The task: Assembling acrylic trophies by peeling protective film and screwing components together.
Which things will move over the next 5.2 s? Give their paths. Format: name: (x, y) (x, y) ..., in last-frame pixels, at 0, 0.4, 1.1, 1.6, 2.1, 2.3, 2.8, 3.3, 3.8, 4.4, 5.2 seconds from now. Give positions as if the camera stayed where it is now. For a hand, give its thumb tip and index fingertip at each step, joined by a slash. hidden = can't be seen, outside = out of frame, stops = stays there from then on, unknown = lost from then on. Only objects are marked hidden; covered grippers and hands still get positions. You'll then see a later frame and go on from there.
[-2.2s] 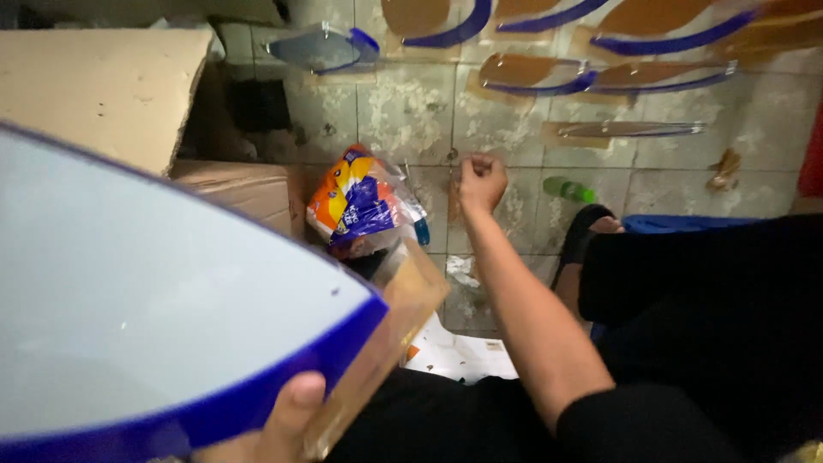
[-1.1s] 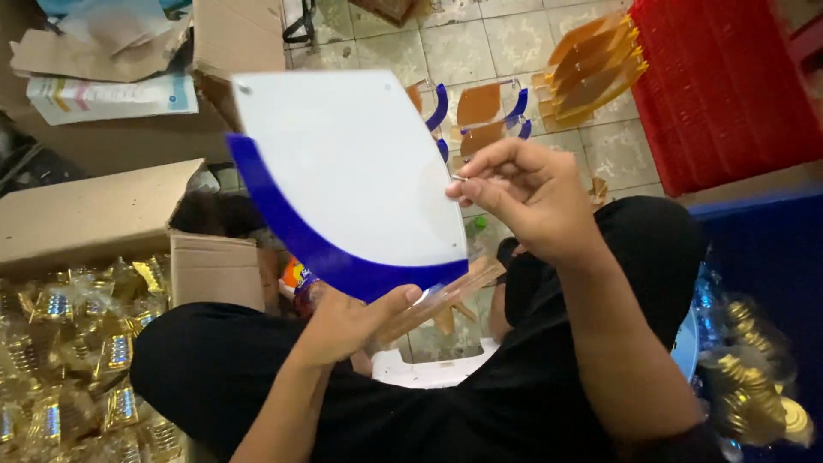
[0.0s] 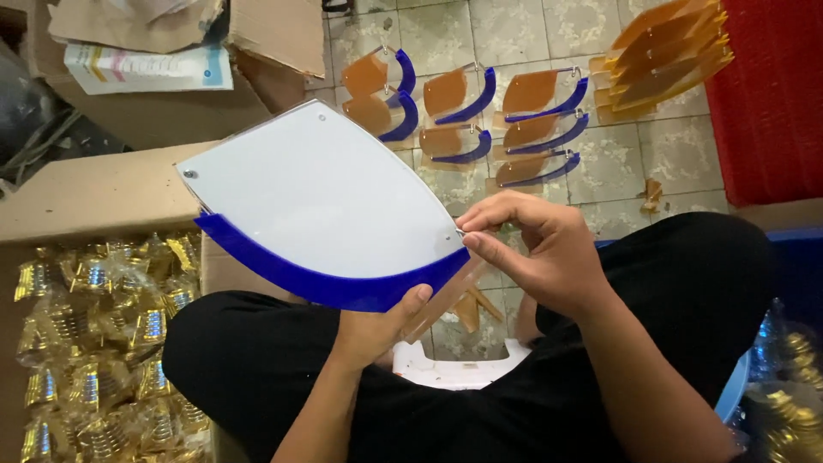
white and blue acrylic trophy: (332, 216) (345, 215) (362, 223) (429, 313) (437, 378) (433, 376) (430, 390) (430, 380) (429, 370) (440, 371) (424, 360)
small metal screw: (459, 233) (461, 236) (475, 245) (496, 197) hidden hidden hidden hidden hidden hidden hidden
left hand: (431, 295)/(414, 262) (424, 296)/(406, 250) (423, 312)/(413, 253) (432, 425)/(414, 326) outside/(440, 385) outside/(432, 377) (384, 370)/(385, 326) (356, 348)/(379, 316) (359, 315)/(377, 333) (396, 346)/(367, 328) (383, 335)/(357, 301)
right hand: (466, 240)/(462, 233) (472, 245)/(466, 238) (486, 254)/(484, 248) (512, 199)/(513, 192) (428, 308)/(422, 307) (428, 315)/(425, 310) (437, 324)/(433, 324) (440, 311)/(422, 316) (444, 298)/(420, 307) (503, 288)/(489, 283) (487, 374)/(475, 394)

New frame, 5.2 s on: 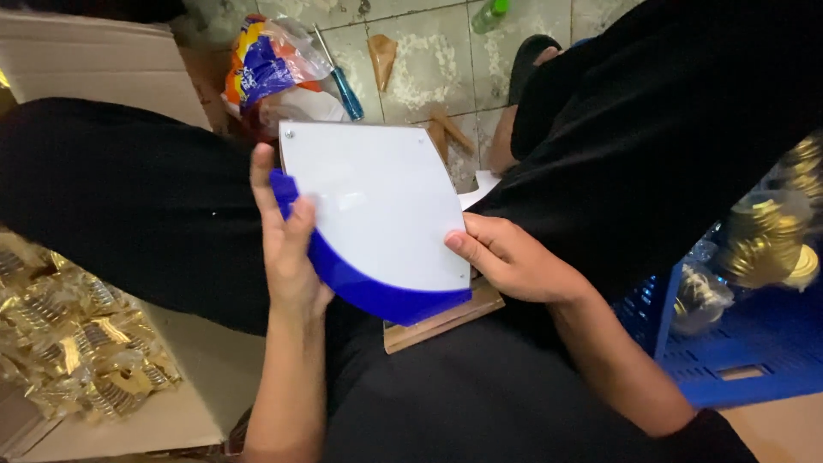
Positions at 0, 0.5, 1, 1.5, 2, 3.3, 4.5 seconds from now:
white and blue acrylic trophy: (379, 229) (363, 229) (371, 225) (353, 203) (365, 167) (304, 123) (305, 108)
left hand: (314, 204)/(272, 158) (372, 260)/(366, 236) (369, 257)/(371, 228) (375, 240)/(356, 221) (397, 334)/(393, 212) (369, 236)/(339, 147) (383, 197)/(372, 158)
right hand: (460, 237)/(446, 258) (465, 262)/(442, 282) (465, 292)/(440, 293) (466, 247)/(454, 261) (476, 222)/(464, 243) (468, 148)/(427, 94) (437, 135)/(426, 118)

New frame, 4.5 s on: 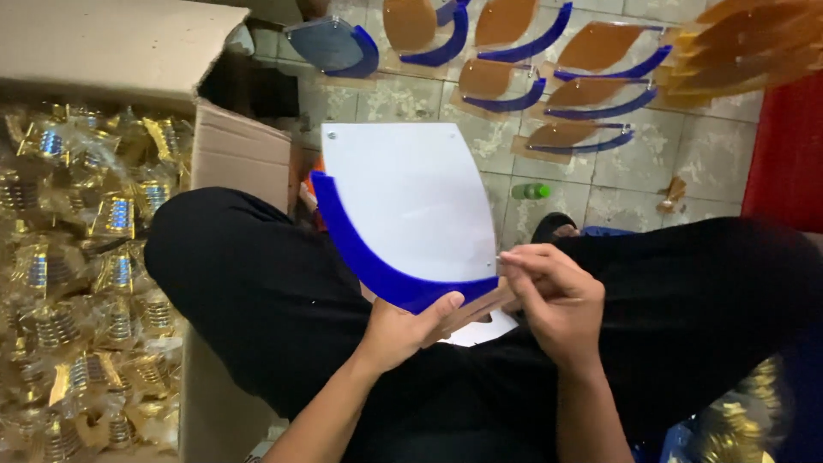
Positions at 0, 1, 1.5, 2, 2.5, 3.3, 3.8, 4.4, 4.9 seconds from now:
white and blue acrylic trophy: (411, 221) (375, 202) (391, 226) (400, 226) (256, 99) (178, 76) (183, 103) (390, 203) (457, 276)
blue-handled screwdriver: (419, 194) (419, 194) (419, 194) (419, 194) (419, 194) (409, 191) (404, 190) (769, 279) (666, 389)
small metal screw: (498, 258) hidden hidden (484, 259) (430, 202) (325, 91) (323, 112) (510, 263) (529, 329)
left hand: (452, 301)/(447, 268) (430, 267)/(467, 268) (450, 303)/(449, 273) (456, 290)/(446, 269) (334, 153)/(323, 157) (295, 151)/(298, 148) (299, 173)/(293, 158) (463, 309)/(458, 264) (495, 356)/(481, 325)
right hand: (508, 269)/(505, 256) (502, 267)/(504, 256) (511, 276)/(511, 260) (487, 265)/(473, 243) (379, 90)/(377, 32) (428, 144)/(428, 149) (406, 214)/(415, 213) (741, 329)/(756, 299) (715, 456)/(708, 392)

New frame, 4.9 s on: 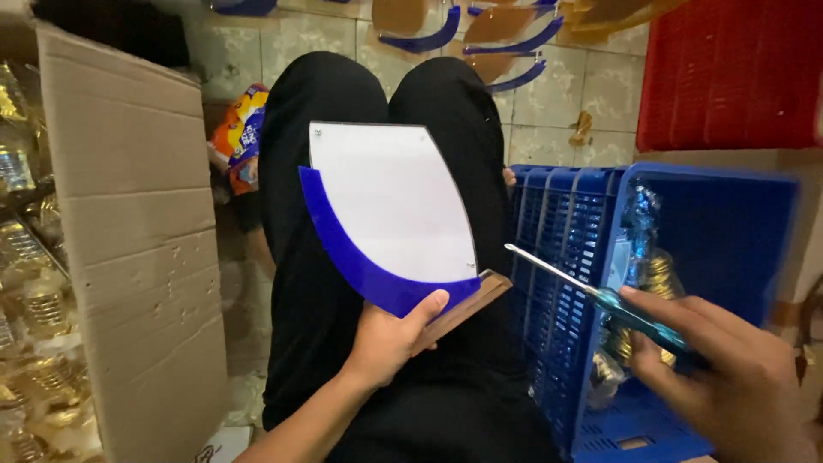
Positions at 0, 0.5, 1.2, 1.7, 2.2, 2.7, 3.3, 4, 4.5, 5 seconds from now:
white and blue acrylic trophy: (392, 221) (391, 217) (385, 215) (388, 217) (389, 228) (379, 236) (398, 208) (439, 195) (476, 116) (472, 110)
blue-handled screwdriver: (601, 297) (570, 291) (536, 288) (552, 262) (540, 214) (536, 233) (509, 248) (541, 258) (540, 246) (532, 216)
small metal screw: (471, 265) (469, 260) (465, 258) (463, 258) (474, 276) (475, 287) (451, 283) (424, 278) (450, 188) (447, 181)
left hand: (440, 297)/(423, 270) (437, 291)/(423, 266) (433, 288)/(422, 267) (432, 293)/(424, 269) (442, 302)/(431, 285) (433, 321)/(426, 280) (361, 399)/(411, 301) (410, 285)/(398, 278) (432, 191)/(427, 184) (427, 184)/(423, 181)
right hand: (643, 349)/(635, 294) (618, 342)/(596, 284) (593, 345)/(547, 295) (599, 304)/(568, 255) (501, 269)/(510, 265) (483, 297)/(517, 295) (447, 303)/(475, 301) (502, 294)/(495, 293) (559, 281)/(557, 236) (565, 256)/(543, 203)

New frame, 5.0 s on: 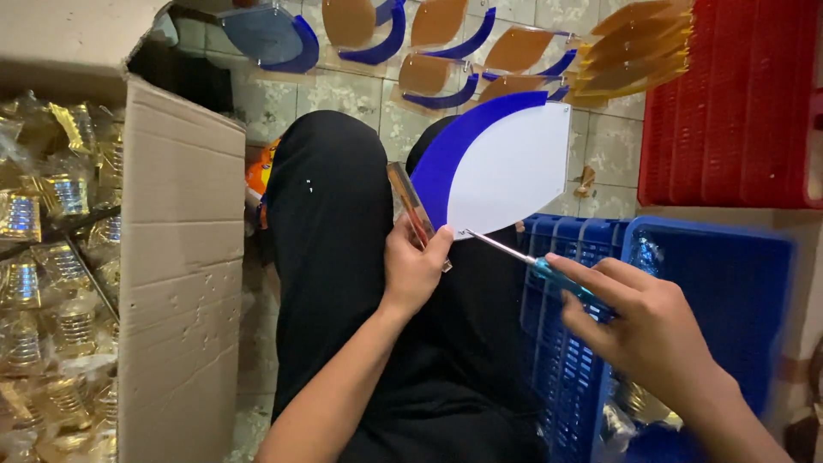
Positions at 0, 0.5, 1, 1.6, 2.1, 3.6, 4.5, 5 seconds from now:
blue-handled screwdriver: (540, 266) (534, 260) (506, 247) (519, 231) (508, 232) (508, 244) (506, 238) (506, 236)
right hand: (571, 306)/(551, 256) (569, 298)/(548, 253) (569, 279)/(510, 248) (572, 263)/(550, 216) (526, 246)/(543, 227) (567, 277)/(538, 236) (586, 274)/(532, 236) (544, 267)/(544, 218)

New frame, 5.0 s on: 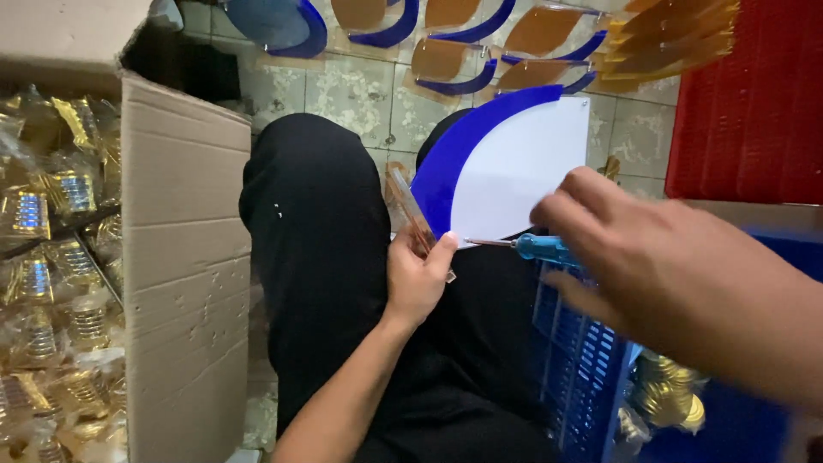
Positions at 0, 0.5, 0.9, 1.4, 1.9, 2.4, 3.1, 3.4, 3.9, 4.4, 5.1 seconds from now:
white and blue acrylic trophy: (499, 165) (494, 164) (498, 164) (490, 161) (493, 161) (495, 161) (490, 159) (518, 171) (532, 182) (533, 184) (503, 169)
blue-handled screwdriver: (526, 246) (521, 240) (515, 247) (516, 241) (511, 245) (504, 247) (541, 276) (544, 307) (526, 321) (535, 326) (590, 310)
small metal screw: (465, 239) (463, 237) (465, 238) (463, 240) (462, 240) (464, 239) (470, 242) (473, 248) (468, 252) (475, 259) (466, 255)
left hand: (449, 239)/(445, 233) (445, 236)/(441, 239) (447, 238)/(444, 233) (444, 239)/(441, 230) (445, 239)/(442, 233) (447, 238)/(444, 233) (455, 245)/(441, 242) (468, 258)/(454, 247) (466, 263)/(456, 249) (469, 267)/(457, 257) (454, 266)/(435, 264)
right hand: (567, 281)/(568, 228) (537, 252)/(569, 253) (587, 285)/(538, 250) (558, 268)/(545, 223) (533, 265)/(546, 265) (588, 280)/(541, 255) (606, 305)/(561, 269) (578, 341)/(563, 303) (553, 332)/(521, 336) (542, 351)/(544, 317) (549, 322)/(553, 340)

